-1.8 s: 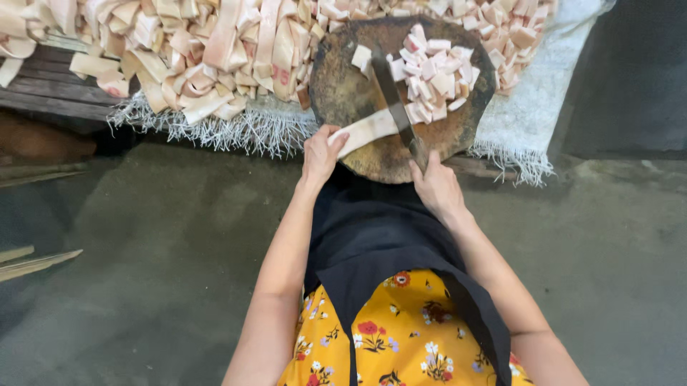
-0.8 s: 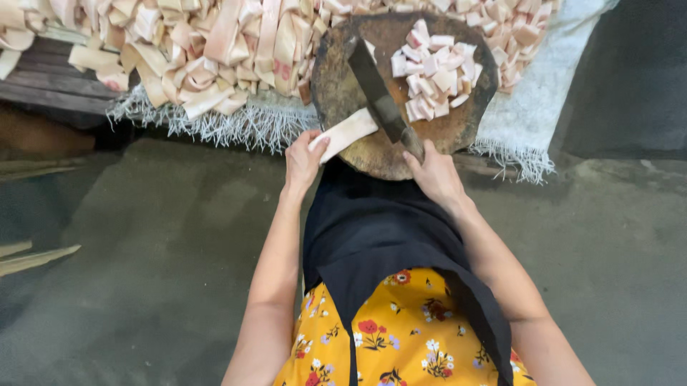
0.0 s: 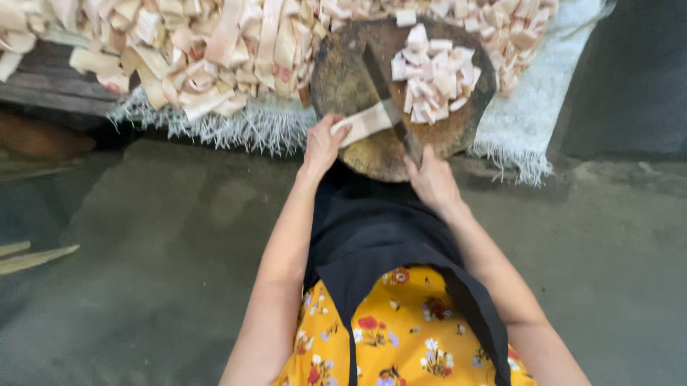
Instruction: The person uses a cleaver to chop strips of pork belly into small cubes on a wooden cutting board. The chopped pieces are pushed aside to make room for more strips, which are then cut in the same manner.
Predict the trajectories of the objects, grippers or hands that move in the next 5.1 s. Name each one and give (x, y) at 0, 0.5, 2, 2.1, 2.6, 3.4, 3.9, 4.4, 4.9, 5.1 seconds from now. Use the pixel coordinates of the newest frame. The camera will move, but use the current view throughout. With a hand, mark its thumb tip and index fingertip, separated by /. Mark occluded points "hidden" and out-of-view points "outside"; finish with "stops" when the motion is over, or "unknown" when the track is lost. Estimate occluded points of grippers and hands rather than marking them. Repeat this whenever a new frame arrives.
cleaver: (386, 94) (445, 59) (422, 58) (443, 58) (401, 100) (383, 101) (407, 74) (393, 92) (386, 71) (374, 93)
pork belly strip: (363, 123) (365, 120) (366, 118) (366, 118) (363, 121) (363, 122) (370, 118) (369, 127) (376, 115) (373, 118)
left hand: (348, 126)/(341, 119) (353, 122)/(347, 116) (354, 121)/(348, 114) (356, 119)/(349, 112) (354, 120)/(350, 114) (356, 117)/(351, 111) (349, 113)/(347, 103) (358, 132)/(368, 115) (369, 131)/(360, 108) (369, 125)/(364, 115)
right hand: (407, 153)/(423, 150) (434, 136)/(444, 134) (427, 131)/(438, 128) (430, 135)/(440, 128) (416, 155)/(423, 160) (407, 158)/(421, 160) (407, 152)/(421, 145) (411, 150)/(421, 152) (402, 149)/(418, 143) (396, 155)/(411, 153)

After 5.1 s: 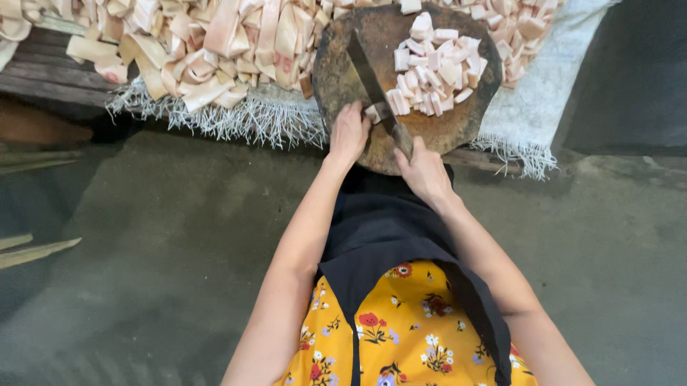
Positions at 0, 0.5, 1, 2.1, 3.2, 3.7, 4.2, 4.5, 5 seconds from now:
cleaver: (375, 88) (513, 69) (502, 46) (478, 56) (450, 96) (456, 93) (461, 92) (465, 89) (490, 90)
pile of pork cubes: (437, 68) (439, 77) (461, 3) hidden hidden hidden hidden hidden hidden
pork belly strip: hidden hidden hidden hidden (274, 20) (371, 70) (375, 68) (380, 65) (431, 51)
pork belly strip: hidden hidden hidden hidden hidden (359, 53) (388, 51) stops
left hand: (369, 120)/(364, 109) (403, 114)/(382, 88) (462, 60)/(452, 5) unknown
right hand: (396, 151)/(411, 149) (483, 145)/(489, 152) (474, 109)/(483, 116) (477, 131)/(478, 140) (449, 160)/(464, 159) (452, 158)/(467, 154) (453, 157)/(465, 159) (456, 154)/(467, 157) (478, 153)/(487, 159)

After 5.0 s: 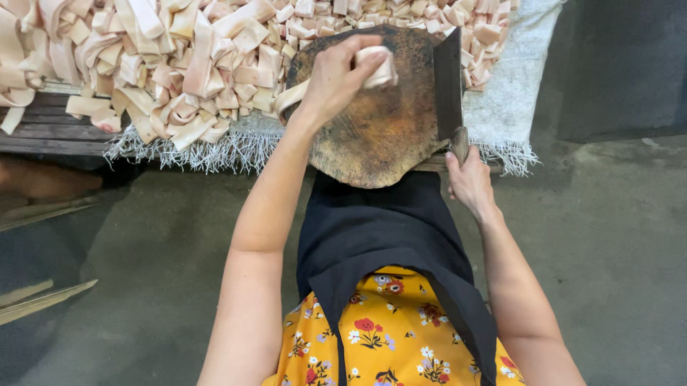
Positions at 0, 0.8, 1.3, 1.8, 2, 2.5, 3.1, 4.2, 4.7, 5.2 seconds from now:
cleaver: (450, 91) (435, 53) (405, 84) (395, 84) (397, 81) (387, 82) (435, 52) (380, 88) (452, 52) (399, 91)
pork belly strip: (376, 66) (361, 114) (359, 116) (362, 115) (361, 115) (362, 115) (363, 117) (364, 116) stops
left hand: (378, 57)/(374, 41) (321, 124)/(315, 119) (323, 124)/(318, 119) (328, 124)/(323, 119) (329, 124)/(324, 118) (335, 123)/(329, 118) (344, 122)/(338, 116) (349, 119)/(342, 114) (362, 115)/(356, 110) (361, 117)/(357, 112)
right hand: (448, 153)/(459, 157) (433, 134)/(447, 129) (419, 141)/(435, 138) (406, 139)/(424, 135) (412, 140)/(427, 139) (404, 139)/(421, 137) (424, 131)/(437, 128) (399, 146)/(415, 145) (428, 131)/(439, 126) (412, 147)/(419, 145)

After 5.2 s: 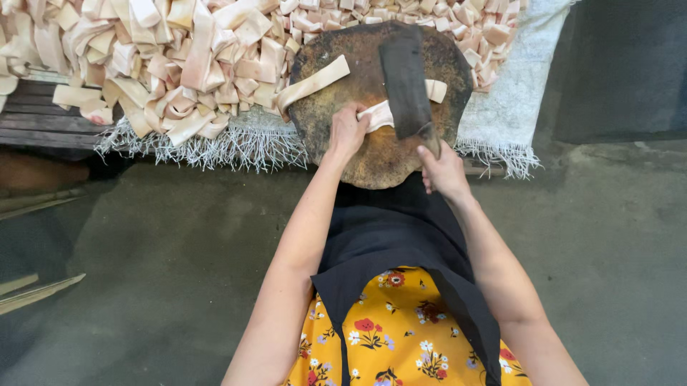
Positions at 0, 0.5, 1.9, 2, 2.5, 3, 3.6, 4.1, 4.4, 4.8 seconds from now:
cleaver: (408, 91) (399, 76) (448, 57) (409, 59) (414, 70) (384, 98) (406, 80) (416, 106) (421, 93) (426, 92)
pork belly strip: (377, 116) (385, 113) (389, 109) (389, 110) (386, 112) (388, 117) (382, 117) hidden hidden hidden
pork belly strip: (313, 83) (313, 83) (313, 83) (313, 83) (313, 83) (313, 83) (313, 83) (312, 84) (305, 71) (373, 97)
left hand: (367, 116)/(362, 110) (368, 116)/(363, 112) (374, 111)/(368, 104) (374, 112)/(368, 105) (377, 112)/(373, 103) (373, 110)/(370, 103) (296, 107)/(291, 84) (280, 102)/(276, 91) (299, 68)/(300, 71) (331, 99)/(347, 103)
right hand: (419, 148)/(425, 146) (414, 148)/(430, 143) (431, 141)/(444, 134) (416, 147)/(431, 139) (427, 145)/(436, 142) (401, 160)/(418, 159) (425, 165)/(435, 158) (433, 166)/(446, 164) (431, 153)/(446, 152) (434, 153)/(446, 154)

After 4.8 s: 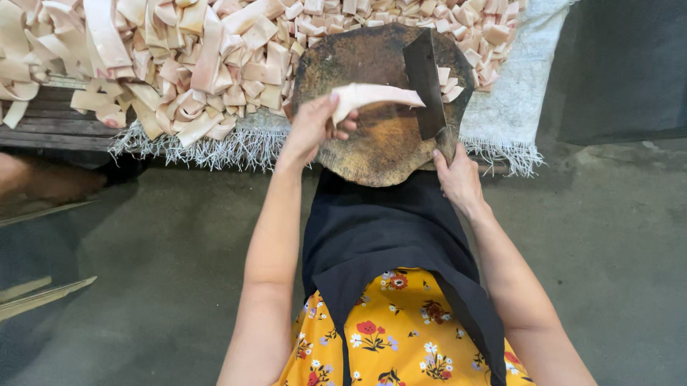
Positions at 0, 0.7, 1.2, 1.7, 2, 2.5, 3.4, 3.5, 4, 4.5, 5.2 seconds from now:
cleaver: (426, 91) (425, 52) (402, 71) (386, 84) (405, 63) (384, 79) (378, 86) (386, 89) (373, 75) (391, 70) (390, 71)
pork belly strip: (374, 95) (366, 114) (362, 114) (363, 113) (362, 116) (361, 112) (363, 114) (361, 116) (372, 112) (365, 117) (363, 120)
left hand: (333, 99)/(349, 103) (329, 128)/(325, 122) (329, 127)/(327, 121) (333, 127)/(330, 122) (338, 126)/(335, 120) (340, 123)/(337, 117) (345, 121)/(343, 115) (346, 121)/(344, 114) (354, 119)/(352, 113) stops
right hand: (435, 151)/(447, 152) (422, 134)/(439, 127) (417, 135)/(429, 134) (402, 140)/(419, 140) (419, 130)/(431, 131) (402, 142)/(418, 141) (401, 146)/(415, 145) (406, 146)/(417, 150) (397, 143)/(413, 143) (410, 143)/(420, 138) (406, 141)/(415, 143)

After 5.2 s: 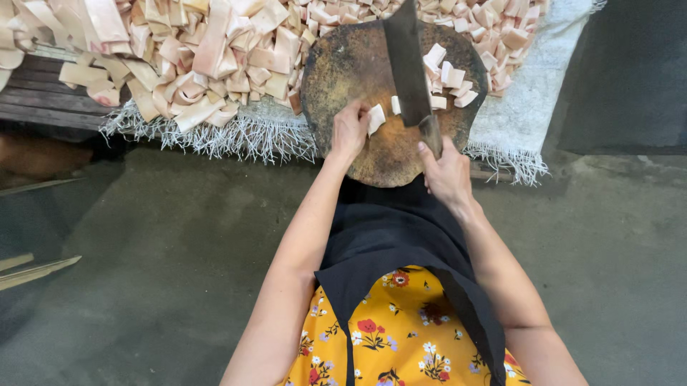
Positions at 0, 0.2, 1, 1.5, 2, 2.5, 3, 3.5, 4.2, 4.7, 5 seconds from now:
cleaver: (409, 70) (420, 59) (397, 73) (405, 91) (415, 85) (417, 86) (421, 82) (422, 80) (409, 72) (392, 84) (408, 81)
pork belly strip: hidden hidden hidden hidden hidden hidden (252, 34) (378, 113) (372, 113) (368, 113) (370, 118)
left hand: (366, 114)/(365, 107) (355, 110)/(355, 99) (327, 106)/(326, 97) (294, 103)/(288, 101) (286, 53)/(274, 23) (273, 80)/(265, 72) (242, 33)/(241, 30) (342, 131)/(350, 119) (338, 122)/(333, 117) (338, 124)/(332, 117) (334, 125)/(331, 120)
right hand: (420, 143)/(427, 146) (424, 141)/(434, 136) (415, 158)/(422, 157) (421, 153)/(437, 154) (424, 150)/(441, 152) (426, 150)/(442, 148) (428, 144)/(444, 144) (429, 144)/(444, 142) (427, 146)/(442, 140) (409, 144)/(427, 145) (424, 142)/(437, 144)

